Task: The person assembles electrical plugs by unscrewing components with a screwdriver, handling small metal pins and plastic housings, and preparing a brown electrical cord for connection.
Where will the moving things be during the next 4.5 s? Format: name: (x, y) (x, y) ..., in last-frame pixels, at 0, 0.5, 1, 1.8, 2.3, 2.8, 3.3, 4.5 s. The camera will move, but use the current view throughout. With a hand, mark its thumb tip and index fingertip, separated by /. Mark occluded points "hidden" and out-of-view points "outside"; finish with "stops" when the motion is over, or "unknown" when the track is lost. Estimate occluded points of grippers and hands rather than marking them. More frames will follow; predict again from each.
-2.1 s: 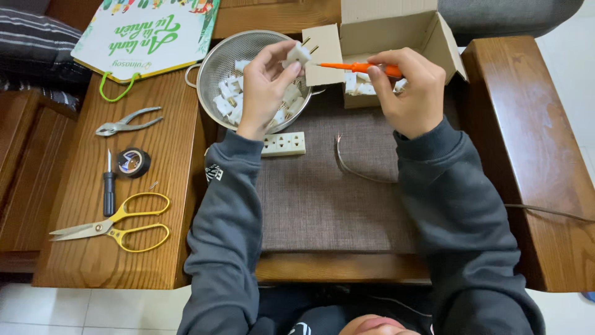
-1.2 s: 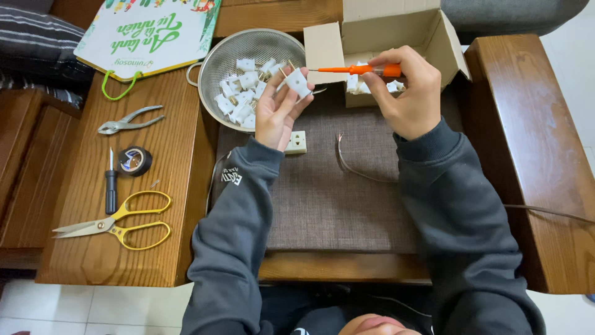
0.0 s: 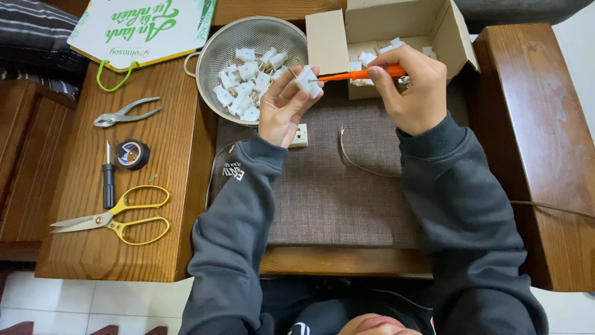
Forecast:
orange screwdriver: (361, 74) (362, 77) (360, 79) (372, 58) (377, 50) (379, 53) (376, 57) (372, 57)
white two-pin plug: (308, 81) (310, 85) (305, 82) (300, 75) (293, 82) hidden hidden hidden
left hand: (305, 94)/(301, 70) (311, 97)/(304, 71) (306, 95)/(299, 69) (303, 83)/(293, 56) (254, 90)/(258, 72) (285, 82)/(286, 82) (288, 87)/(295, 63) (284, 81)/(287, 94)
right hand: (374, 64)/(374, 67) (370, 70)/(376, 72) (366, 74)/(370, 74) (387, 56)/(382, 51) (398, 45)/(390, 45) (396, 46)/(389, 45) (391, 50)/(385, 50) (389, 53)/(383, 51)

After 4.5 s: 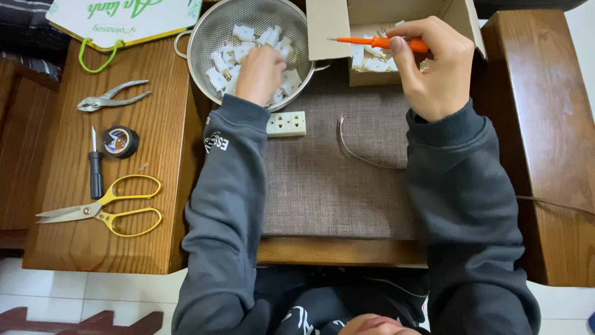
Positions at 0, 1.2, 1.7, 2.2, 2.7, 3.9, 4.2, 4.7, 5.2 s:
orange screwdriver: (379, 42) (361, 63) (360, 66) (363, 64) (357, 64) (375, 41) (373, 43) (370, 47) (382, 33)
white two-pin plug: hidden (306, 59) (307, 61) (310, 65) (306, 64) (290, 76) stops
white two-pin plug: hidden hidden hidden hidden hidden hidden (248, 32) (253, 36) (276, 4)
left hand: (282, 65)/(285, 80) (314, 74)/(300, 40) (311, 74)/(300, 44) (313, 78)/(304, 49) (307, 73)/(302, 45) (243, 62)/(248, 38) (253, 56)/(252, 40) (260, 59)/(259, 40) (271, 13)/(267, 12)
right hand: (398, 37)/(391, 36) (372, 55)/(373, 59) (372, 61)/(380, 66) (374, 60)/(380, 62) (366, 64)/(366, 58) (385, 41)/(382, 29) (381, 45)/(380, 31) (378, 48)/(375, 37) (393, 35)/(391, 28)

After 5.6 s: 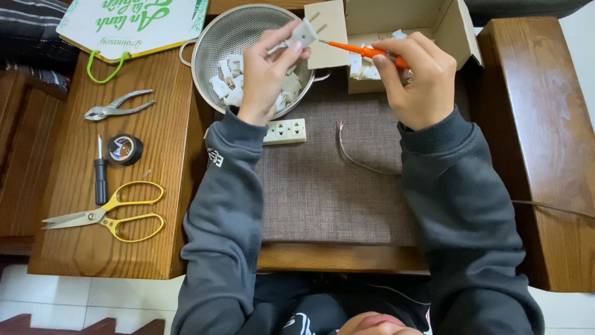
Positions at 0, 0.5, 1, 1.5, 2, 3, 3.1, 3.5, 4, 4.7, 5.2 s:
orange screwdriver: (366, 52) (365, 55) (361, 60) (361, 61) (362, 63) (364, 63) (364, 66) (380, 59) (421, 64) (399, 88) (393, 118)
white two-pin plug: (303, 34) (317, 40) (316, 41) (316, 46) (317, 47) (322, 56) (323, 57) (327, 63) (366, 108) (367, 125) (357, 136)
left hand: (300, 48)/(299, 21) (312, 51)/(313, 30) (317, 54)/(311, 36) (312, 53)/(312, 44) (312, 53)/(312, 45) (314, 57)/(320, 54) (315, 56)/(321, 52) (317, 58)/(331, 57) (364, 109)/(368, 102) (363, 126)/(370, 118) (362, 116)/(367, 108)
right hand: (379, 51)/(375, 46) (369, 56)/(371, 49) (365, 59)/(371, 54) (372, 59)/(377, 65) (373, 60)/(378, 47) (375, 64)/(378, 51) (377, 59)/(380, 57) (398, 55)/(392, 52) (436, 50)/(437, 88) (406, 79)/(408, 94) (402, 109)/(407, 101)

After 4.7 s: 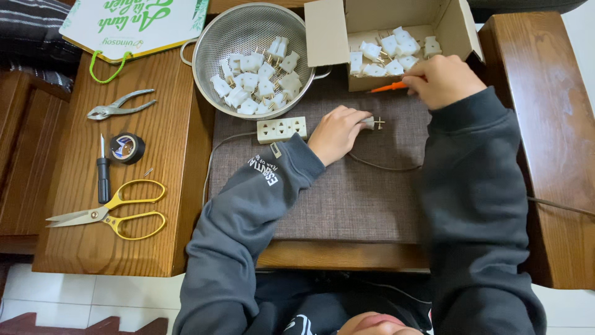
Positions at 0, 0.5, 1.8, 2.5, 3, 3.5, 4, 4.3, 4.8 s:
orange screwdriver: (400, 86) (394, 116) hidden hidden (392, 119) (378, 93) (366, 61) stops
white two-pin plug: (366, 122) (357, 133) stops
white plug housing half: hidden (361, 113) hidden hidden hidden (321, 107) stops
brass plug pin: hidden hidden hidden (352, 96) (352, 88) (321, 51) stops
left hand: (364, 124)/(370, 116) (362, 114)/(368, 106) (317, 119)/(329, 99) (348, 101)/(353, 92) (350, 93)/(352, 91) (325, 61)/(323, 49) (320, 58)/(321, 48) stops
right hand: (406, 76)/(409, 91) (403, 107)/(408, 99) (368, 122)/(370, 119) (359, 97)/(357, 89) (381, 117)/(395, 99) (383, 100)/(387, 96) (372, 58)/(365, 58) stops

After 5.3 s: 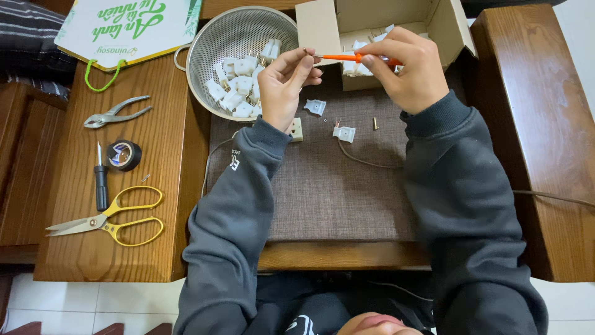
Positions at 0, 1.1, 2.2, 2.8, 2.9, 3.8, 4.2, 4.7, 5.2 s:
brass plug pin: (310, 54) (306, 54) (300, 49) stops
left hand: (310, 58)/(313, 51) (307, 59)/(308, 51) stops
right hand: (366, 54)/(358, 52) (374, 46)/(370, 59) (370, 52)/(367, 42) (375, 51)/(372, 37) (373, 55)/(370, 38) (373, 54)/(371, 38) (375, 49)/(373, 36) (372, 51)/(373, 38) (377, 48)/(375, 34)

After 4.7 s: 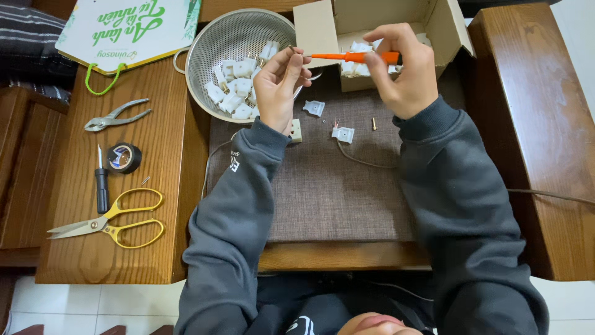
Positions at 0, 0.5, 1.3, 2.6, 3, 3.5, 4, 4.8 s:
orange screwdriver: (353, 57) (354, 56) (356, 54) (365, 95) (366, 102) (357, 103) stops
brass plug pin: (295, 50) (296, 49) (297, 50) (300, 45) (317, 58) (331, 67) (333, 72) (333, 72)
left hand: (298, 58)/(302, 52) (300, 58)/(304, 52) (301, 58)/(305, 52) (304, 59)/(301, 39) (320, 67)/(319, 50) (331, 76)/(331, 65) (333, 79)/(333, 73) (332, 78)/(331, 74)
right hand: (369, 52)/(370, 39) (374, 49)/(371, 34) (375, 48)/(372, 37) (370, 93)/(375, 92) (364, 86)/(381, 86) (337, 75)/(337, 73) stops

